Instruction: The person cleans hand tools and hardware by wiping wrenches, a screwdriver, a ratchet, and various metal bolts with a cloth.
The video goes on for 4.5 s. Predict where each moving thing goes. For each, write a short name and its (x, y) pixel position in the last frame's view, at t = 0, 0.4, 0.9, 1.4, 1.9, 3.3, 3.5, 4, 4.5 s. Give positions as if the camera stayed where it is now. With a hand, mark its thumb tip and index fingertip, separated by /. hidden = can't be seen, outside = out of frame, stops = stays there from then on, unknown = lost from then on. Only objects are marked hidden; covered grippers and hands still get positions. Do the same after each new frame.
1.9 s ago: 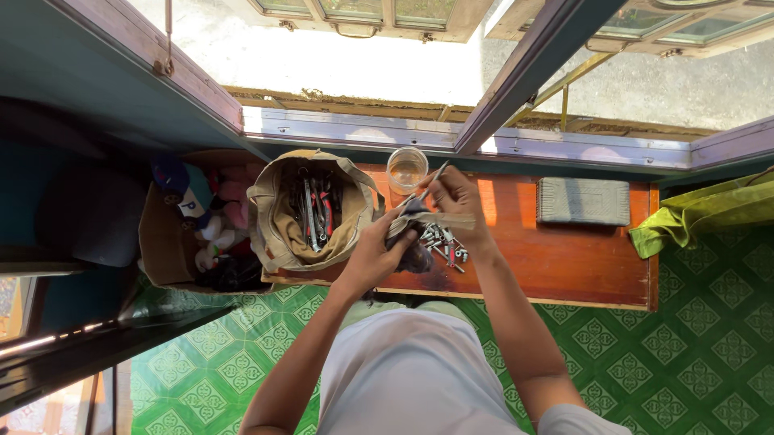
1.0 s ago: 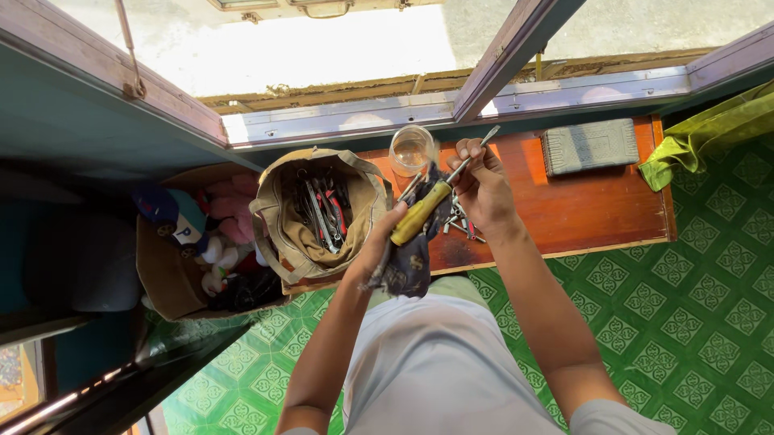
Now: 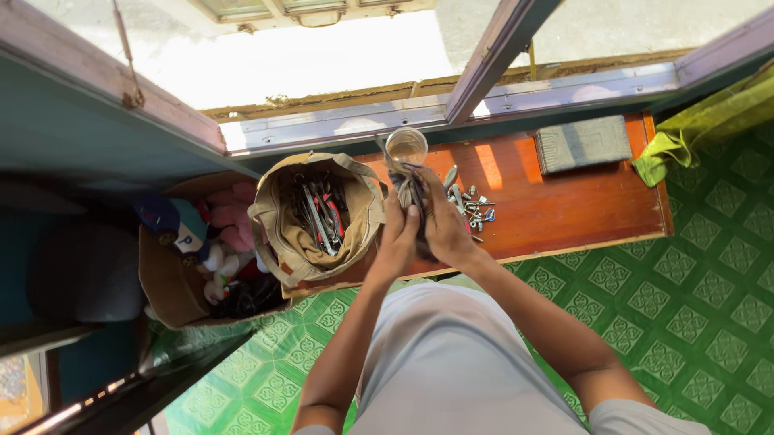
yellow-handled screwdriver: (405, 187) (408, 206) (426, 204) (417, 210) (420, 197) (451, 176) (456, 173) (459, 176) (433, 184)
dark grey cloth rag: (410, 199) (391, 198) (415, 192) (400, 185) (409, 186) (417, 241) (429, 239) (436, 206) (425, 193)
left hand: (409, 205)/(400, 182) (379, 183)/(390, 181) (398, 193)/(379, 163) (393, 187)/(391, 170) (408, 207)/(413, 197) (406, 199)/(420, 195) (413, 191)/(423, 201) (433, 209)/(430, 192) (420, 208)/(438, 211)
right hand: (423, 194)/(418, 165) (430, 212)/(425, 199) (435, 218)/(429, 196) (429, 218)/(414, 226) (419, 195)/(411, 203) (446, 197)/(443, 178) (449, 191)/(448, 174) (450, 191)/(446, 177) (431, 210)/(433, 184)

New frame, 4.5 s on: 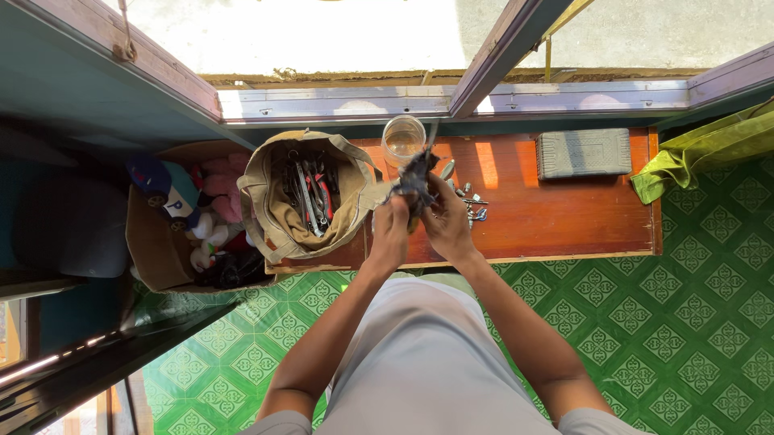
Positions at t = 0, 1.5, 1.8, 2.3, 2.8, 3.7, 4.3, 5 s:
yellow-handled screwdriver: (423, 175) (413, 177) (427, 190) (436, 189) (463, 163) (530, 147) (550, 155) (549, 136)
dark grey cloth rag: (414, 184) (396, 226) (398, 236) (387, 249) (437, 197) (503, 193) (509, 197) (456, 189)
left hand: (407, 199)/(425, 204) (399, 204)/(398, 206) (409, 221)/(409, 203) (388, 208)/(399, 203) (437, 202)/(431, 183) (486, 188)/(481, 157) (502, 181)/(491, 180) (458, 193)/(444, 186)
right hand: (419, 201)/(423, 175) (421, 191)/(420, 187) (424, 171)/(429, 181) (459, 164)/(455, 162) (455, 179)/(458, 155) (521, 159)/(521, 144) (538, 161)/(540, 145) (550, 141)/(545, 122)

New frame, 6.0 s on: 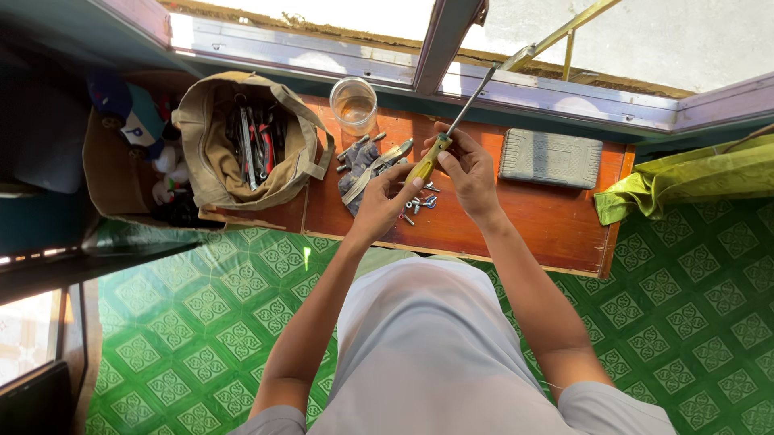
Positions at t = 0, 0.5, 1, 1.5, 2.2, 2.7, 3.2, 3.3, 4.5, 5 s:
yellow-handled screwdriver: (444, 140) (432, 144) (410, 145) (359, 145) (296, 143) (280, 125) (281, 142) (278, 143) (267, 145) (267, 145)
left hand: (419, 180)/(422, 167) (418, 191)/(404, 161) (386, 188)/(374, 163) (323, 188)/(315, 164) (249, 179)/(247, 163) (211, 164)/(210, 159) (211, 156)/(215, 168) (208, 157)/(213, 167) (208, 159)/(213, 166) (223, 166)/(229, 169)
right hand: (442, 153)/(437, 126) (437, 151)/(425, 127) (412, 150)/(396, 126) (339, 153)/(330, 128) (260, 148)/(255, 131) (244, 120)/(247, 107) (244, 136)/(252, 126) (242, 139)/(252, 129) (241, 136)/(247, 141) (293, 156)/(293, 163)

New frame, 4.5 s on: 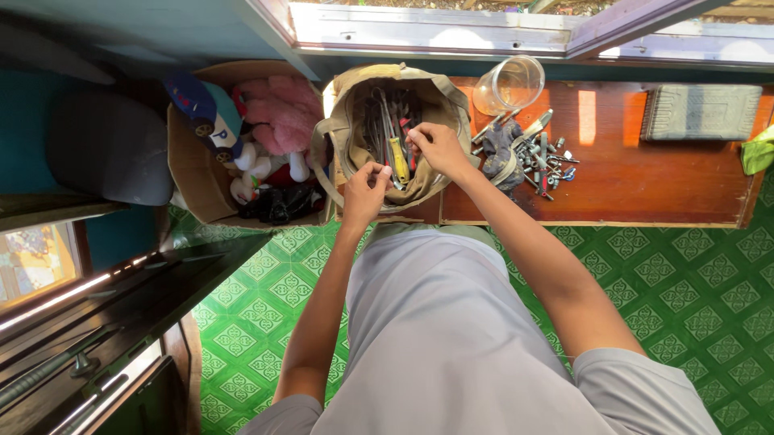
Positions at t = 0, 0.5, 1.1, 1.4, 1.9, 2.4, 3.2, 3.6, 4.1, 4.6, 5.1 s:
dark grey cloth rag: (503, 155) (503, 155) (503, 155) (503, 155) (511, 148) (510, 148) (502, 165) (498, 164) (538, 148) (628, 116) (629, 109)
ratchet with red and black handle: (543, 167) (543, 167) (543, 167) (543, 167) (543, 167) (550, 150) (555, 154) (570, 145) (604, 152) (629, 158) (645, 156)
left hand: (388, 168)/(388, 174) (415, 175)/(414, 177) (521, 170)/(513, 170) (554, 170)/(545, 168) (545, 175)/(537, 161) (544, 176)/(530, 157) (537, 166)/(530, 159) (527, 158)/(522, 148) (577, 133)/(574, 131) (700, 138)/(694, 133) (709, 142)/(711, 123)
right hand: (411, 135)/(412, 139) (472, 152)/(464, 158) (605, 142)/(593, 143) (589, 163)/(586, 166) (580, 167)/(591, 158) (572, 166)/(583, 158) (572, 169)/(580, 164) (588, 159)/(580, 150) (650, 159)/(631, 172) (699, 165)/(685, 198) (732, 165)/(712, 198)

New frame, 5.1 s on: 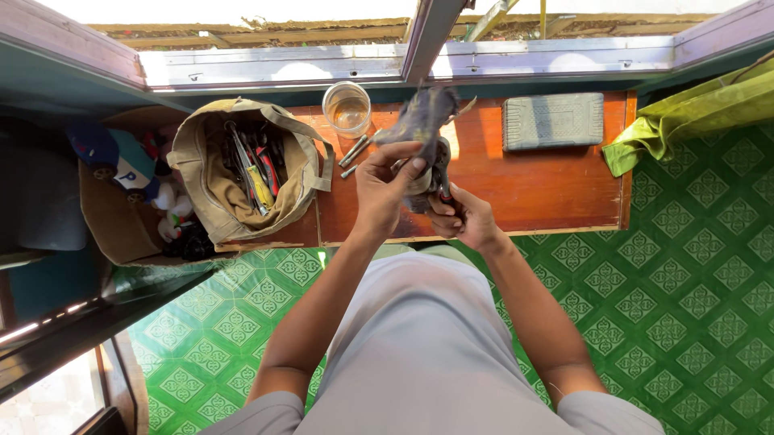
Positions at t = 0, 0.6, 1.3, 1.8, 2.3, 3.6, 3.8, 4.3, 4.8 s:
dark grey cloth rag: (422, 135) (424, 161) (413, 153) (412, 160) (415, 156) (397, 162) stops
ratchet with red and black handle: (443, 176) (433, 187) (427, 175) (419, 169) (425, 180) (412, 174) (417, 187) (425, 183) (427, 185)
left hand: (418, 164)/(415, 147) (415, 161)/(417, 136) (397, 165)/(403, 150) (406, 163)/(408, 154) (413, 159)/(407, 138) (383, 168)/(391, 156) (386, 171)/(395, 155) (393, 171)/(397, 159) (398, 167)/(397, 155)
right hand: (455, 182)/(456, 212) (443, 188)/(449, 217) (441, 183)/(449, 213) (432, 187)/(425, 206) (423, 195)/(433, 194) (430, 182)/(422, 205) (431, 186)/(428, 216) (441, 179)/(438, 212) (440, 181)/(434, 213)

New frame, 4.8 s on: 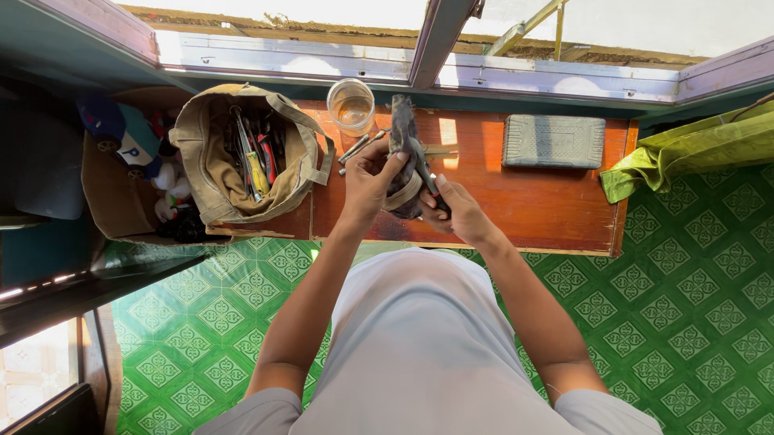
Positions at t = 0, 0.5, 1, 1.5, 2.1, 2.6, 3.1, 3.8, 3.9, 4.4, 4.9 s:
dark grey cloth rag: (406, 157) (407, 151) (413, 147) (424, 155) (429, 210) (426, 225) (419, 189) (415, 189) (418, 179) (419, 144) (411, 138)
ratchet with red and black handle: (428, 181) (412, 160) (410, 150) (414, 140) (441, 164) (463, 157) (461, 154) (461, 156) (458, 157) (442, 190) (423, 176)
left hand: (402, 157)/(403, 146) (399, 150)/(406, 135) (408, 157)/(415, 148) (418, 162)/(420, 148) (437, 185)/(438, 174) (429, 175)/(451, 176) (425, 165)/(427, 171) (426, 185)/(428, 176) (417, 182)/(416, 175) (421, 164)/(410, 135) (410, 151)/(410, 141)
right hand: (442, 175)/(434, 206) (430, 176)/(422, 188) (417, 193)/(429, 159) (422, 188)/(432, 158) (446, 152)/(436, 145) (484, 139)/(467, 139) (457, 159)/(464, 140) (458, 155)/(470, 145) (455, 159)/(467, 150) (438, 168)/(436, 162) (425, 184)/(421, 170)

